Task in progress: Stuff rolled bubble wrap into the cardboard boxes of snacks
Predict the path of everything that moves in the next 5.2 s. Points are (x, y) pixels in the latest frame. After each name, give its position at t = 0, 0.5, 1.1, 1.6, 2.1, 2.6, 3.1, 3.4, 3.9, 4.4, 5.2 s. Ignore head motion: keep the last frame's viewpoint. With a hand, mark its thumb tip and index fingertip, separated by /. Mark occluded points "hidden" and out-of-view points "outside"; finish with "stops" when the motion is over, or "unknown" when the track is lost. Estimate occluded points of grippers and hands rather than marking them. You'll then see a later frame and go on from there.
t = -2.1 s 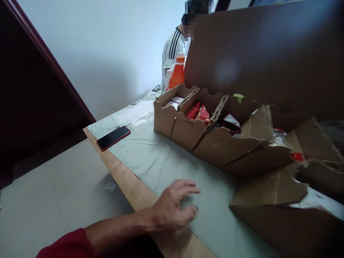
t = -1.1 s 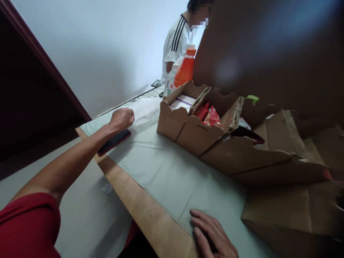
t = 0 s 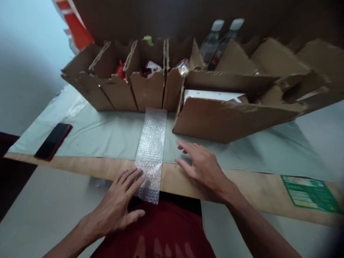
bubble wrap sheet: (151, 152) (145, 156) (143, 160) (146, 163) (145, 170) (146, 168) (147, 168) (145, 162) (149, 185) (265, 138) hidden
left hand: (144, 206)/(148, 177) (128, 205)/(136, 179) (131, 179)/(133, 168) (137, 173)/(136, 160) (137, 173)/(136, 161) (139, 170)/(142, 160) (139, 173)/(141, 161) (136, 168)/(133, 156) (143, 183)/(138, 159) (156, 163)/(155, 151) (162, 166)/(165, 161)
right hand: (176, 158)/(171, 142) (164, 192)/(149, 185) (158, 179)/(157, 168) (158, 180)/(152, 175) (157, 186)/(153, 175) (161, 174)/(157, 165) (159, 178)/(157, 166) (157, 170)/(151, 163) (160, 189)/(160, 167) (283, 142)/(272, 129) (251, 102)/(251, 108)

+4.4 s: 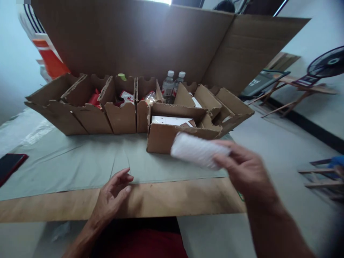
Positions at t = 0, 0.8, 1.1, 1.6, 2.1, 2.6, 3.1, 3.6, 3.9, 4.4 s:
bubble wrap sheet: (198, 151) hidden hidden (200, 127) (200, 127) (200, 127) hidden hidden hidden hidden
cardboard box with white carton: (180, 129) (180, 129) (180, 129) (181, 133) (146, 127) (149, 158) (193, 150) (198, 136) (191, 125) (175, 100)
left hand: (129, 184)/(128, 171) (135, 186)/(138, 180) (135, 186)/(138, 180) (162, 151)/(149, 131) (129, 162)/(115, 145) (120, 176)/(107, 159) (164, 162)/(147, 138) (182, 152)/(172, 134) (174, 147)/(169, 133) (169, 145)/(163, 135)
right hand: (208, 153)/(203, 144) (196, 124)/(197, 128) (202, 122)/(197, 125) (199, 146)/(200, 138) (174, 152)/(175, 143) (184, 184)/(185, 157) (205, 176)/(205, 155) (200, 167)/(212, 154) (191, 159)/(197, 158) (171, 140)/(169, 137)

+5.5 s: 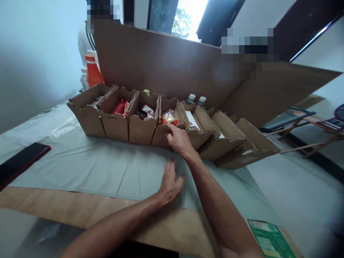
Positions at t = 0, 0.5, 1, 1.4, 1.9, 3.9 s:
cardboard box with rice cracker bag: (169, 123) (201, 190) (191, 158) (189, 154) (190, 156) (169, 149)
left hand: (181, 175)/(176, 158) (141, 192)/(130, 168) (166, 176)/(158, 154) (157, 173)/(150, 156) (154, 170)/(151, 154) (33, 123)/(32, 124)
right hand: (168, 133)/(165, 127) (250, 234)/(243, 214) (208, 181)/(209, 175) (218, 176)/(218, 168) (224, 146)/(222, 141) (130, 194)/(125, 191)

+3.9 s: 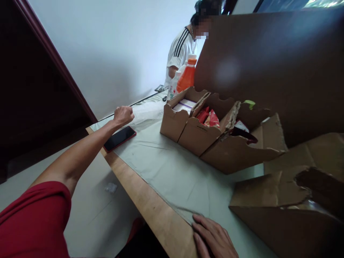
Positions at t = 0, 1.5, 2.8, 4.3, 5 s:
bubble wrap sheet: (146, 113) (170, 182) (195, 242) outside outside
left hand: (133, 115)/(132, 115) (166, 214)/(167, 215) (164, 217)/(163, 200) outside outside/(210, 238)
right hand: (198, 234)/(191, 225) (205, 231)/(201, 211) (234, 251)/(237, 239) outside outside

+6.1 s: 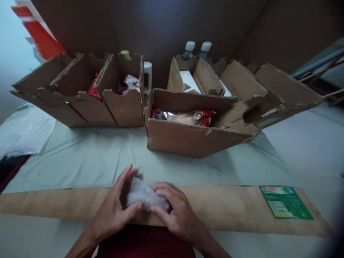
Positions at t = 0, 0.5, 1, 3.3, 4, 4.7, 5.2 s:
cardboard box with rice cracker bag: (196, 128) (196, 128) (196, 128) (190, 129) (189, 136) (182, 159) (181, 133)
bubble wrap sheet: (146, 196) (159, 188) (160, 182) (228, 145) stops
left hand: (138, 195)/(133, 166) (155, 182)/(161, 166) (152, 174)/(155, 176) (158, 136)/(162, 137) (158, 161)/(145, 140) (139, 159)/(126, 136) (178, 182)/(158, 145)
right hand: (153, 204)/(152, 198) (161, 195)/(159, 184) (170, 201)/(167, 172) (216, 129)/(213, 124) (206, 163)/(207, 150) (207, 202)/(208, 190) (193, 165)/(193, 160)

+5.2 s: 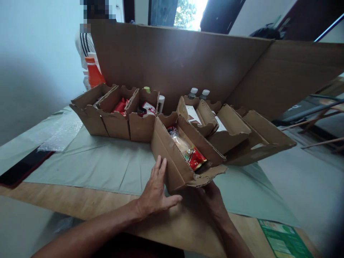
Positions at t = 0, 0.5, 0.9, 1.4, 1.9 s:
cardboard box with rice cracker bag: (184, 153) (179, 141) (168, 117) stops
left hand: (178, 198)/(164, 159) (164, 170)/(160, 147) (156, 153)/(156, 146) (167, 173)/(171, 160) (147, 199)/(154, 190)
right hand: (192, 182)/(192, 179) (187, 170)/(185, 168) (181, 173)/(177, 171) (179, 173)/(176, 172) (155, 125)/(149, 117)

